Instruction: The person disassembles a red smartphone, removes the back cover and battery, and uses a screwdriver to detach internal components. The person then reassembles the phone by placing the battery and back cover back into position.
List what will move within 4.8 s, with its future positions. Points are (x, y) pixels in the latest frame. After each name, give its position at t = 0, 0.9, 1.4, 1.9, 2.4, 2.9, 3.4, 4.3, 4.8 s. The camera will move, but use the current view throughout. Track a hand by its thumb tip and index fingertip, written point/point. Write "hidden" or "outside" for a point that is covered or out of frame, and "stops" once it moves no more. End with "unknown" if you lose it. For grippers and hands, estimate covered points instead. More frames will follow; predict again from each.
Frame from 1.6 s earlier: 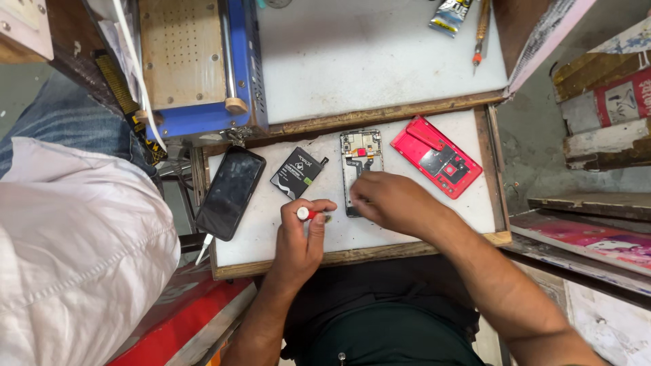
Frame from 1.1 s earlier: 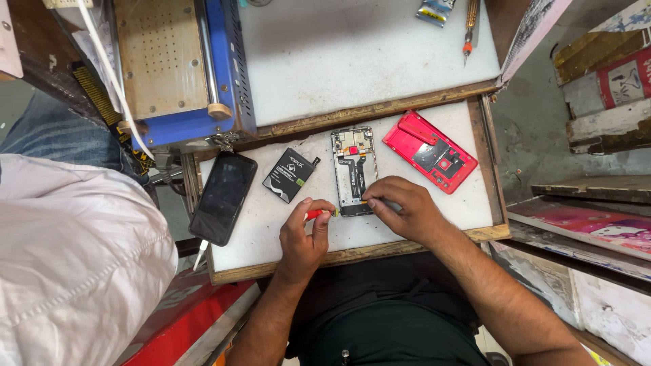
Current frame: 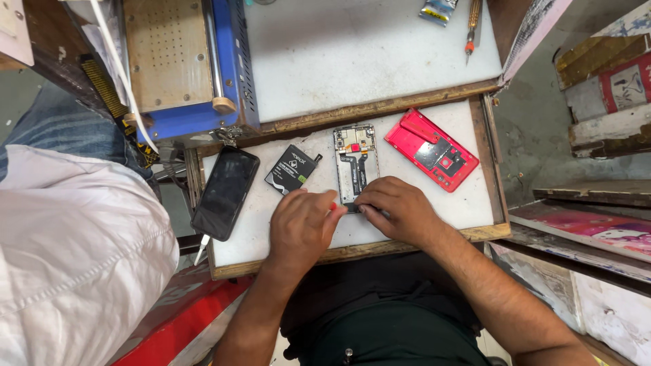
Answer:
red-handled screwdriver: (333, 206) (278, 208) (279, 207) (324, 215) (359, 204) (365, 208) (363, 204) hidden hidden
left hand: (341, 210)/(334, 195) (289, 203)/(262, 195) (290, 202)/(263, 194) (337, 214)/(313, 200) (372, 205)/(359, 188) (376, 208)/(368, 190) (372, 203)/(363, 186) (381, 209)/(387, 195) (385, 212)/(391, 194)
right hand: (365, 210)/(360, 201) (352, 218)/(353, 214) (354, 216)/(345, 207) (429, 163)/(431, 156) (451, 160)/(443, 154) (401, 198)/(391, 189) (399, 197)/(388, 190) (398, 203)/(390, 194) (400, 204)/(392, 195)

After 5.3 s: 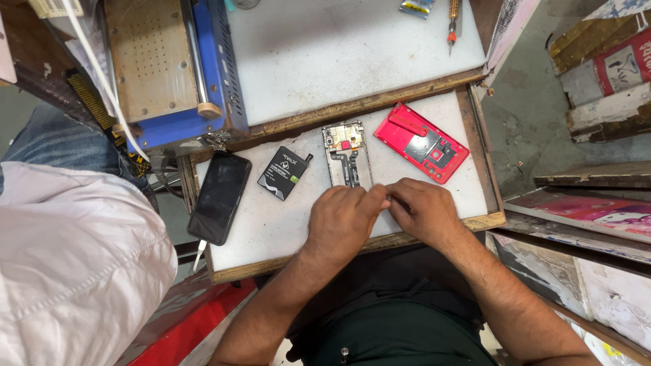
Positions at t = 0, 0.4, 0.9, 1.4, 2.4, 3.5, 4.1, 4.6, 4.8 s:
left hand: (382, 203)/(384, 189) (379, 210)/(395, 196) (383, 203)/(385, 185) (375, 205)/(390, 184) (371, 196)/(355, 178) (361, 220)/(377, 207) (362, 215)/(371, 200) (360, 212)/(368, 198) (359, 212)/(365, 195)
right hand: (391, 203)/(389, 194) (389, 208)/(392, 198) (387, 207)/(389, 197) (386, 210)/(386, 198) (383, 206)/(381, 197) (385, 204)/(381, 195) (385, 203)/(385, 189) (435, 143)/(432, 135) (428, 155)/(423, 146)

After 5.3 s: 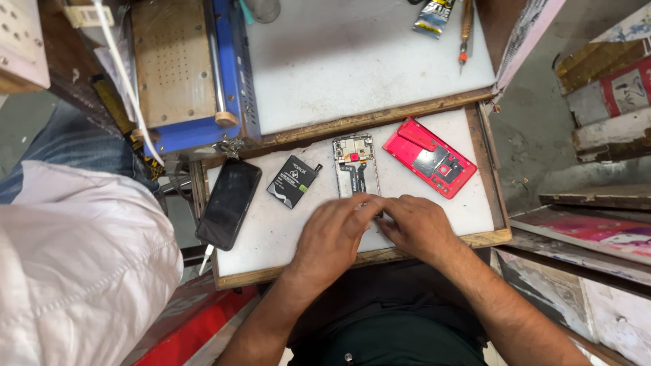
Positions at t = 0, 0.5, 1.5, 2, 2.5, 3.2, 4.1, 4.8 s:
red-handled screwdriver: hidden hidden (311, 206) (307, 205) (312, 207) (335, 227) (292, 210) (291, 208)
opened smartphone chassis: (357, 177) (357, 177) (358, 177) (359, 177) (359, 177) (363, 188) (369, 196) (368, 196)
black plastic speaker cover: hidden hidden (361, 218) (437, 155) stops
left hand: (368, 225)/(372, 202) (366, 224)/(367, 203) (321, 208)/(300, 182) (316, 205)/(294, 180) (323, 207)/(301, 181) (341, 227)/(322, 198) (301, 212)/(272, 192) (300, 211)/(274, 192)
right hand: (382, 225)/(372, 199) (381, 225)/(377, 206) (373, 226)/(371, 212) (424, 191)/(423, 178) (403, 205)/(399, 188) (382, 220)/(387, 201) (398, 224)/(372, 208) (366, 259)/(355, 250)

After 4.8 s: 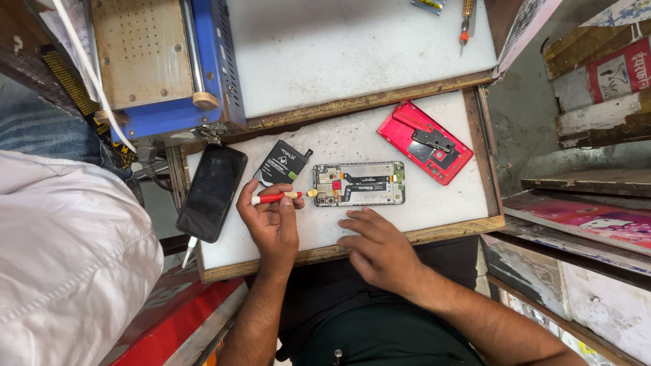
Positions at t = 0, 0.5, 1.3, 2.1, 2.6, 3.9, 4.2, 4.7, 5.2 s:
red-handled screwdriver: (279, 197) (282, 196) (283, 194) (292, 195) (301, 200) (324, 210) (322, 208) (327, 218) (324, 212)
small green circuit board: (399, 175) (399, 175) (399, 175) (399, 175) (397, 179) (356, 201) (355, 204) stops
left hand: (288, 200)/(260, 180) (291, 199)/(263, 179) (292, 197)/(265, 175) (300, 202)/(288, 172) (313, 201)/(306, 176) (346, 209)/(344, 194) (342, 204)/(344, 200) (348, 216)/(347, 207) (343, 211)/(343, 203)
right hand: (356, 248)/(345, 240) (438, 191)/(438, 157) (442, 169)/(434, 154) (406, 186)/(404, 161) (394, 186)/(393, 173) (370, 200)/(364, 191) (366, 208)/(360, 194) (367, 213)/(357, 201) (364, 213)/(356, 201)

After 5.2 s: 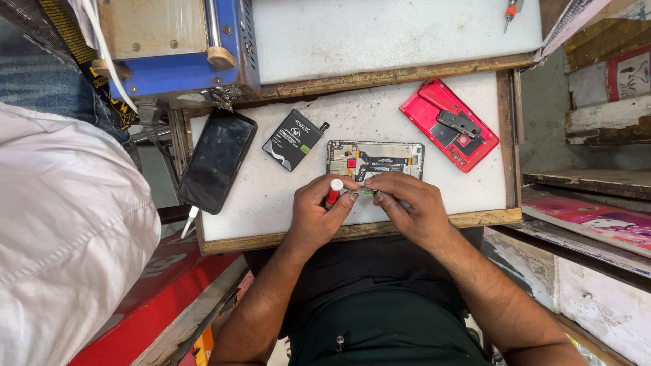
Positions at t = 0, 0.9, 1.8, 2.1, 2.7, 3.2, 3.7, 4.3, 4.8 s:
red-handled screwdriver: (334, 193) (342, 205) (331, 198) (316, 185) (307, 168) (294, 164) (298, 162) (307, 143) (322, 138)
small green circuit board: (366, 191) (371, 214) (439, 159) (460, 141) (462, 136) stops
left hand: (354, 194)/(355, 185) (358, 211)/(363, 211) (350, 192)/(350, 181) (329, 177)/(328, 166) (312, 173)/(316, 153) (299, 162)/(286, 148) (307, 161)/(286, 142) (318, 141)/(303, 123) (337, 141)/(326, 119)
right hand: (375, 197)/(368, 184) (386, 187)/(378, 172) (392, 187)/(390, 175) (471, 152)/(476, 132) (382, 163)/(384, 142) (384, 160)/(378, 149) (377, 162)/(374, 145) (378, 163)/(374, 152) (377, 163)/(374, 152)

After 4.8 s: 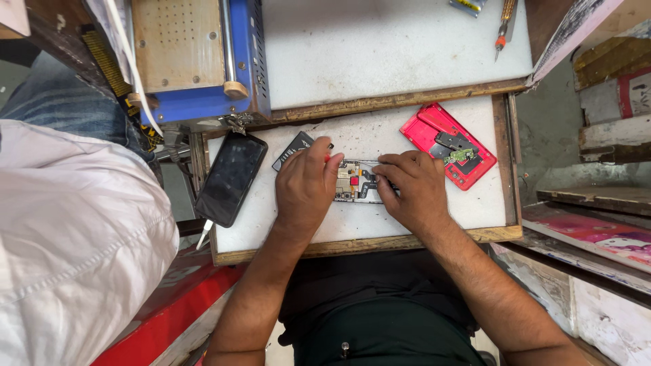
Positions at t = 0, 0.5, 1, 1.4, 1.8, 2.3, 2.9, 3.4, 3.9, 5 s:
red-handled screwdriver: (328, 158) (325, 157) (325, 154) (324, 152) (320, 147) (325, 148) (322, 150) (310, 159) (308, 159) (303, 176)
left hand: (341, 160)/(331, 140) (332, 161)/(320, 152) (339, 153)/(324, 141) (337, 152)/(333, 129) (330, 155)/(317, 136) (337, 153)/(323, 135) (335, 154)/(320, 129) (326, 156)/(309, 137) (324, 157)/(306, 138) (318, 173)/(298, 152)

